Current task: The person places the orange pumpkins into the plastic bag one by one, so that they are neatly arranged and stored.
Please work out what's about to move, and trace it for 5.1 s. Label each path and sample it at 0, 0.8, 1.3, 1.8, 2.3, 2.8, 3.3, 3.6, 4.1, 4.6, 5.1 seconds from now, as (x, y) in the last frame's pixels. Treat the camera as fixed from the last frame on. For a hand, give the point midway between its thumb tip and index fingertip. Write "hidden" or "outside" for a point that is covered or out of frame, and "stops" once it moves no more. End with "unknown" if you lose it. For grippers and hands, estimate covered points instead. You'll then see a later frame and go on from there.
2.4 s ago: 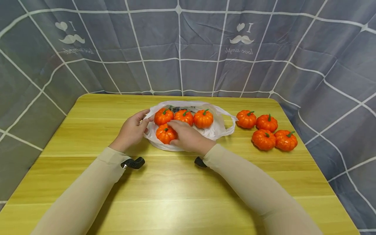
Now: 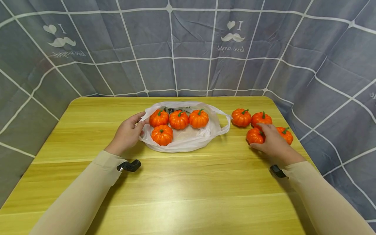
small orange pumpkin: (256, 136) (255, 138) (255, 138) (255, 138) (255, 137) (255, 138) (253, 121) (235, 113) (200, 115) (188, 123) (184, 132)
right hand: (250, 134) (249, 137) (249, 137) (249, 137) (249, 137) (249, 137) (246, 119) (230, 110) (196, 113) (181, 123) (179, 131)

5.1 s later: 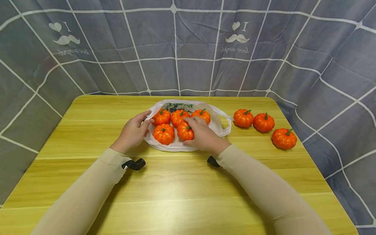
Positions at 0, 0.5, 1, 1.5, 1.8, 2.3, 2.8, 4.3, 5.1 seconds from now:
right hand: (181, 130) (180, 134) (182, 133) (181, 132) (182, 133) (182, 132) (182, 133) (181, 132) (233, 99)

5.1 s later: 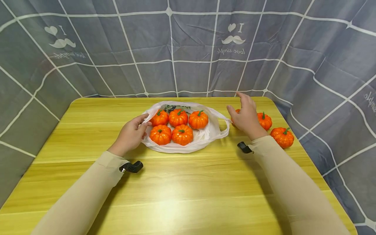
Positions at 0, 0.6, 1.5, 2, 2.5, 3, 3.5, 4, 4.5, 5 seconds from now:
small orange pumpkin: (237, 117) (238, 117) (237, 116) (237, 116) (237, 117) (237, 117) (231, 102) (202, 118) (201, 128) (201, 131)
right hand: (230, 99) (236, 111) (234, 115) (234, 115) (234, 116) (234, 115) (228, 100) (199, 117) (197, 128) (198, 131)

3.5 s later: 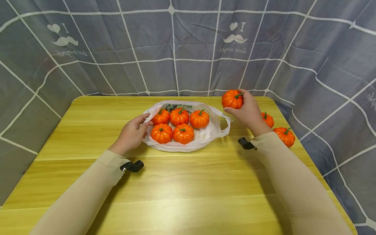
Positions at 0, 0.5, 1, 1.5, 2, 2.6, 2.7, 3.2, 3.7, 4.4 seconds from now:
small orange pumpkin: (233, 101) (204, 116) (202, 127) (202, 130) stops
right hand: (229, 99) (200, 116) (198, 127) (200, 130) stops

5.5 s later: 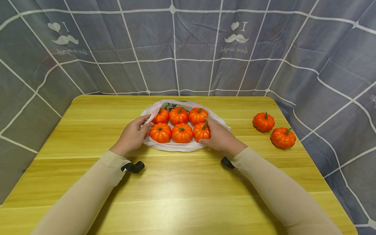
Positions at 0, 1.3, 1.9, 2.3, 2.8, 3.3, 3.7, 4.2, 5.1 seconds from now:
small orange pumpkin: (263, 122) (263, 122) (261, 121) (259, 120) (259, 120) (259, 120) (259, 121) (259, 120) (225, 105)
right hand: (200, 129) (252, 106) (260, 114) (258, 118) (258, 118) (258, 118) (258, 118) (257, 119) (221, 104)

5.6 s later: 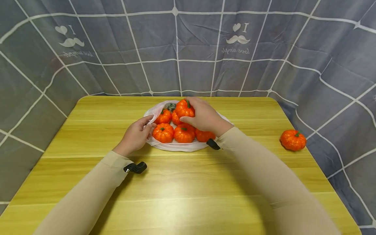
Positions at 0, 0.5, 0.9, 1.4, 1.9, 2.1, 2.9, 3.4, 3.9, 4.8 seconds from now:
small orange pumpkin: (185, 110) (173, 115) stops
right hand: (180, 109) (169, 114) (168, 115) (167, 116) (167, 117) (167, 117) (167, 116) (175, 112) (206, 106) (260, 109)

